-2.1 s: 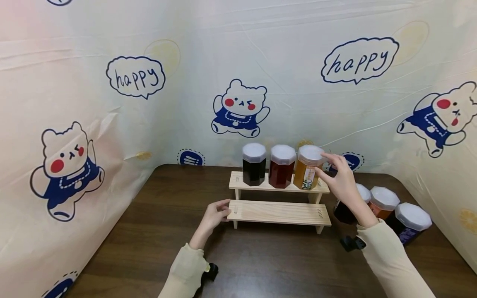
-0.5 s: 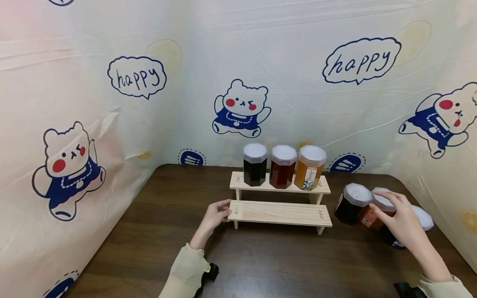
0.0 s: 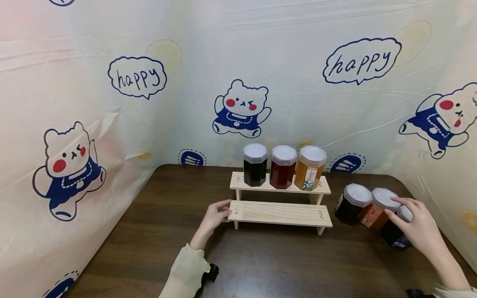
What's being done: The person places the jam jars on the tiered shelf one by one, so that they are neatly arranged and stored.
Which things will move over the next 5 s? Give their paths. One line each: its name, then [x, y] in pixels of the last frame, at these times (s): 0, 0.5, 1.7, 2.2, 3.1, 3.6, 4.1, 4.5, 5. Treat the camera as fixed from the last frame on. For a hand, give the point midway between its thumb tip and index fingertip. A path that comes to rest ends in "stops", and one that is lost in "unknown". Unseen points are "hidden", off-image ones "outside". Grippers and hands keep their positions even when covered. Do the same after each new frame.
dark jam jar with purple label: [402, 228] [402, 228] [404, 228] [403, 227] [393, 228] [383, 225] [365, 218] [346, 212] [323, 209]
right hand: [384, 204] [397, 211] [403, 215] [400, 215] [390, 214] [379, 210] [359, 205] [340, 202] [316, 196]

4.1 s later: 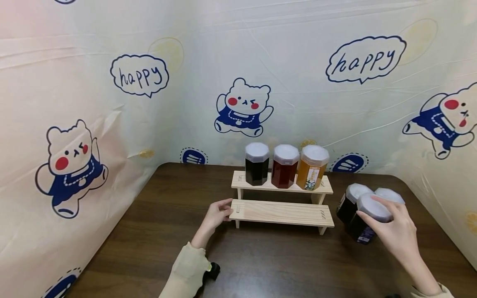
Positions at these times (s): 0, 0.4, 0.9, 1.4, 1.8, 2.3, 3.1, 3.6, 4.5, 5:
dark jam jar with purple label: [368, 219] [349, 213] [326, 209] [305, 206] [291, 204] [280, 201] [261, 199] [255, 198] stops
right hand: [361, 206] [342, 202] [318, 196] [295, 194] [281, 192] [267, 190] [249, 187] [240, 188] [241, 188] [251, 191]

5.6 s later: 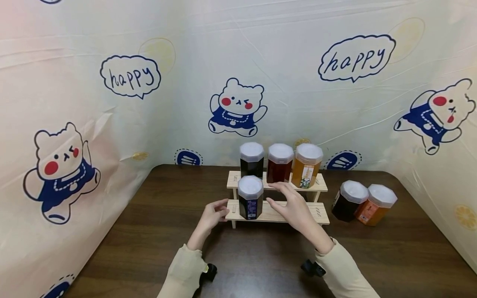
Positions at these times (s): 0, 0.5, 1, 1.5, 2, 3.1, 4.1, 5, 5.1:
right hand: [262, 193] [283, 196] [303, 198] [322, 198] [339, 199] [361, 193] [367, 194] stops

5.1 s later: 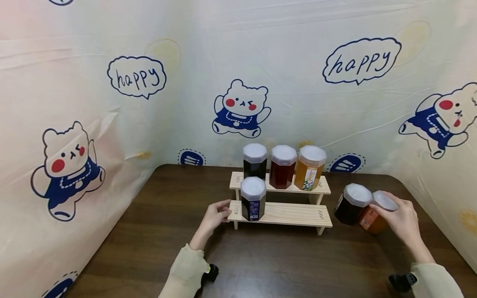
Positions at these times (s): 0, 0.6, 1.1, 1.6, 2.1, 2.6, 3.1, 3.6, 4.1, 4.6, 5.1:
orange jam jar with pink label: [379, 212] [382, 215] [378, 215] [371, 215] [354, 213] [333, 208] [315, 206] [302, 205] [292, 204] [286, 202] [284, 201]
right hand: [372, 200] [377, 202] [373, 202] [364, 202] [346, 201] [325, 198] [306, 197] [292, 196] [281, 196] [275, 194] [274, 195]

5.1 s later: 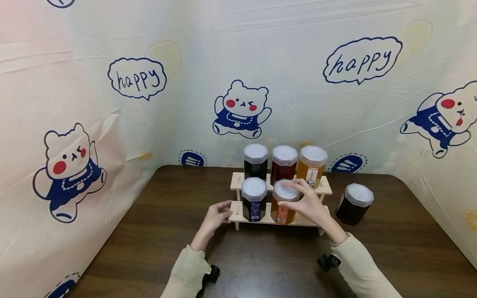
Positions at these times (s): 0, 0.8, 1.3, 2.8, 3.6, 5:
right hand: [275, 195] [275, 194] [284, 195] [329, 194] [345, 193] [347, 193]

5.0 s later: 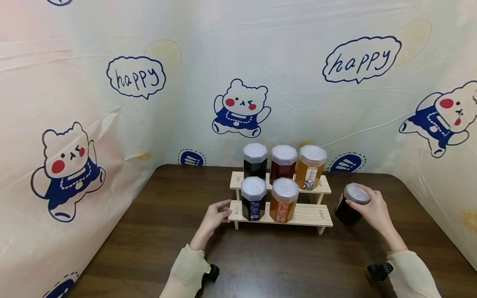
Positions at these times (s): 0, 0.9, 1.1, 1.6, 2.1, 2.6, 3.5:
dark brown jam jar: [352, 204] [353, 202] [354, 200] [353, 200] [347, 200] [334, 201] [318, 202]
right hand: [346, 192] [347, 189] [348, 189] [347, 189] [340, 189] [328, 191] [311, 192]

